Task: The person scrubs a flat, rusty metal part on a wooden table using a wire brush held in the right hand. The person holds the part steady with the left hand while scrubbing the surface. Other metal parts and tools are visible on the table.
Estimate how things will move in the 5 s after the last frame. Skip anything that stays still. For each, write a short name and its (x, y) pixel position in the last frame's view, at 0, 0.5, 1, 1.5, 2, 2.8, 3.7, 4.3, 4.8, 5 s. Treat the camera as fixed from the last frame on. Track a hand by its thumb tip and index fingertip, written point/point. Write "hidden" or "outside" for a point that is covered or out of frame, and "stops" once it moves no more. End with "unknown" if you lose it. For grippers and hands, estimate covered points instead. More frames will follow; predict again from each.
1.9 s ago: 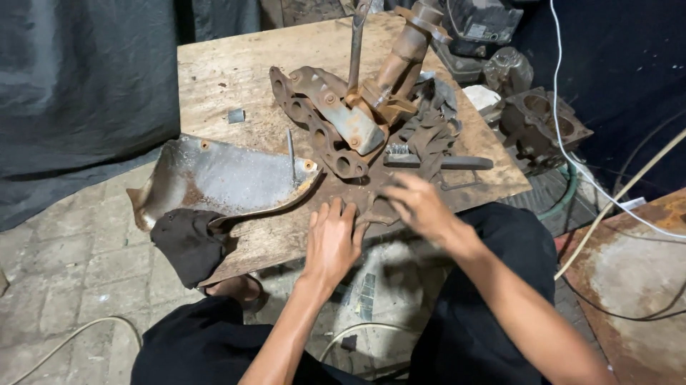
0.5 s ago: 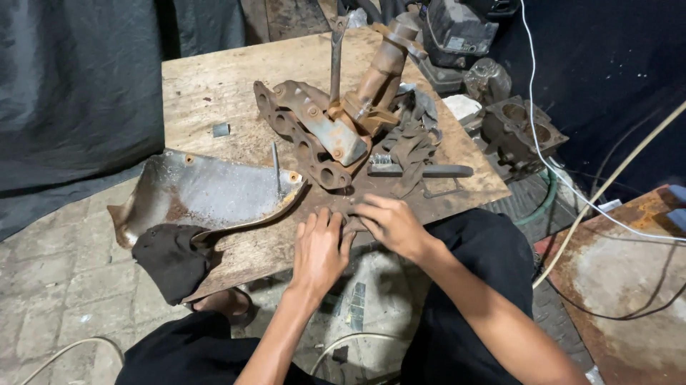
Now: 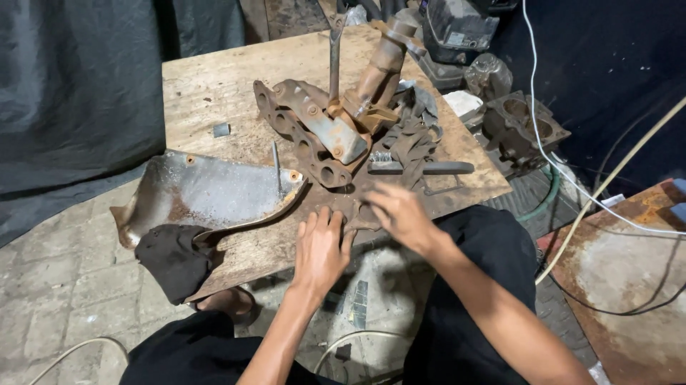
small dark piece of sandpaper: (368, 201) (377, 198) (357, 218) (379, 201) (369, 216) (379, 201) (372, 205) (370, 210) (369, 212) (374, 205)
right hand: (371, 205)/(362, 198) (377, 200)/(370, 193) (366, 220)/(356, 214) (375, 205)/(370, 197) (364, 218)/(360, 212) (372, 203)/(368, 199) (367, 210)/(365, 201) (365, 212)/(359, 202) (365, 213)/(359, 206) (368, 208)/(364, 200)

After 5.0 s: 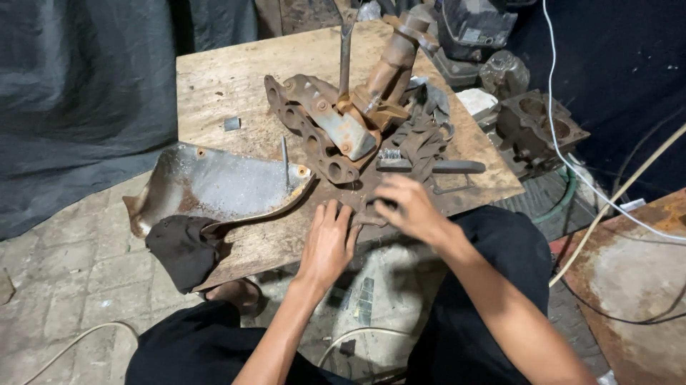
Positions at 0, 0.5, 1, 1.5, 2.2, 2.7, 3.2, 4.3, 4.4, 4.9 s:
small dark piece of sandpaper: (384, 201) (373, 214) (380, 199) (383, 207) (382, 196) (380, 204) (376, 210) (388, 198) stops
right hand: (377, 203)/(373, 196) (375, 217)/(367, 213) (384, 202)/(377, 196) (380, 209)/(371, 201) (380, 199)/(375, 192) (378, 209)/(371, 201) (375, 211)/(369, 204) (383, 198)/(377, 191) (381, 203)/(375, 196) (381, 201)/(379, 197)

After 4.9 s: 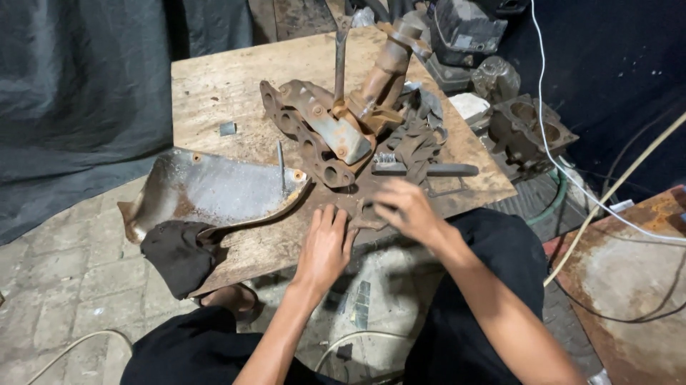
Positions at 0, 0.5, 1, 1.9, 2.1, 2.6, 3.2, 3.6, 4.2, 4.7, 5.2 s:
small dark piece of sandpaper: (379, 203) (364, 216) (381, 202) (377, 204) (361, 219) (376, 202) (382, 203) (373, 210) (378, 208) (373, 209) (361, 218)
right hand: (374, 205)/(373, 201) (364, 219)/(362, 213) (374, 203)/(370, 198) (371, 207)/(367, 202) (363, 222)/(357, 217) (369, 205)/(366, 199) (370, 207)/(368, 201) (369, 213)/(365, 206) (370, 208)/(367, 200) (364, 209)/(362, 198) (366, 220)/(353, 215)

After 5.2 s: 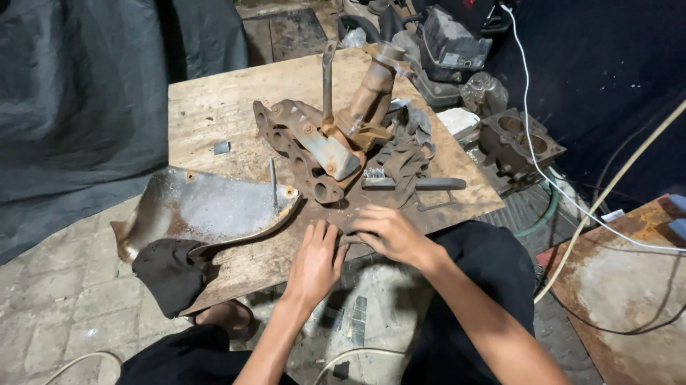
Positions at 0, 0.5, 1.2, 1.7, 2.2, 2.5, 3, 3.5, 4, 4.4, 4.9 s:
small dark piece of sandpaper: (355, 230) (368, 215) (361, 228) (369, 217) (357, 234) (365, 225) (366, 223) (363, 230) (367, 222) (369, 218) (360, 233)
right hand: (360, 232)/(346, 227) (367, 215)/(356, 207) (359, 231)/(346, 225) (369, 220)/(359, 213) (358, 236)/(348, 231) (363, 227)/(352, 222) (364, 225)/(355, 218) (363, 232)/(354, 225) (366, 223)/(359, 217) (369, 220)/(361, 214) (358, 237)/(352, 231)

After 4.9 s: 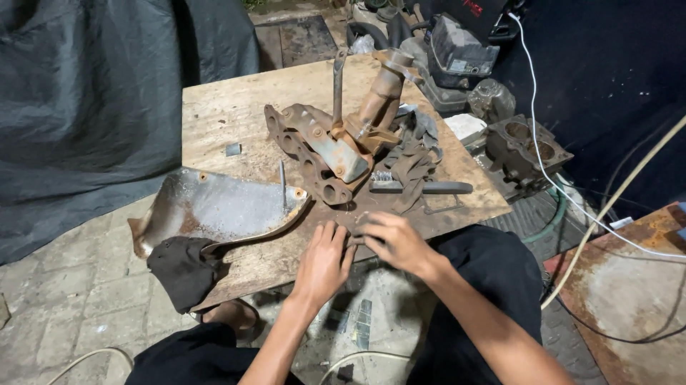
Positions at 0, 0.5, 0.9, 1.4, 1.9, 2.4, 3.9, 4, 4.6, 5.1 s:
small dark piece of sandpaper: (366, 233) (381, 215) (374, 224) (376, 219) (378, 221) (378, 214) (365, 226) (377, 218) (381, 217) (370, 228)
right hand: (363, 237)/(358, 231) (377, 216)/(372, 213) (368, 226)/(365, 217) (371, 221)/(367, 218) (372, 222)/(369, 219) (372, 212)/(370, 211) (367, 229)/(362, 225) (375, 220)/(370, 217) (375, 219)/(372, 216) (366, 231)/(361, 227)

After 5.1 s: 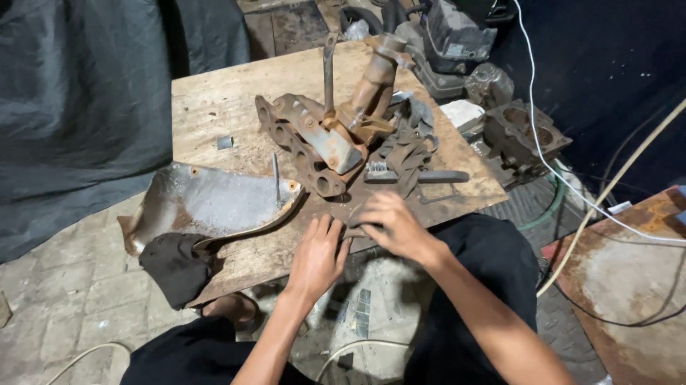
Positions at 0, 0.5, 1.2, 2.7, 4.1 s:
small dark piece of sandpaper: (366, 222) (375, 208) (367, 223) (367, 223) (371, 213)
right hand: (362, 225)/(357, 221) (371, 210)/(366, 207) (366, 224)/(359, 222) (367, 226)/(356, 222) (368, 213)/(362, 206)

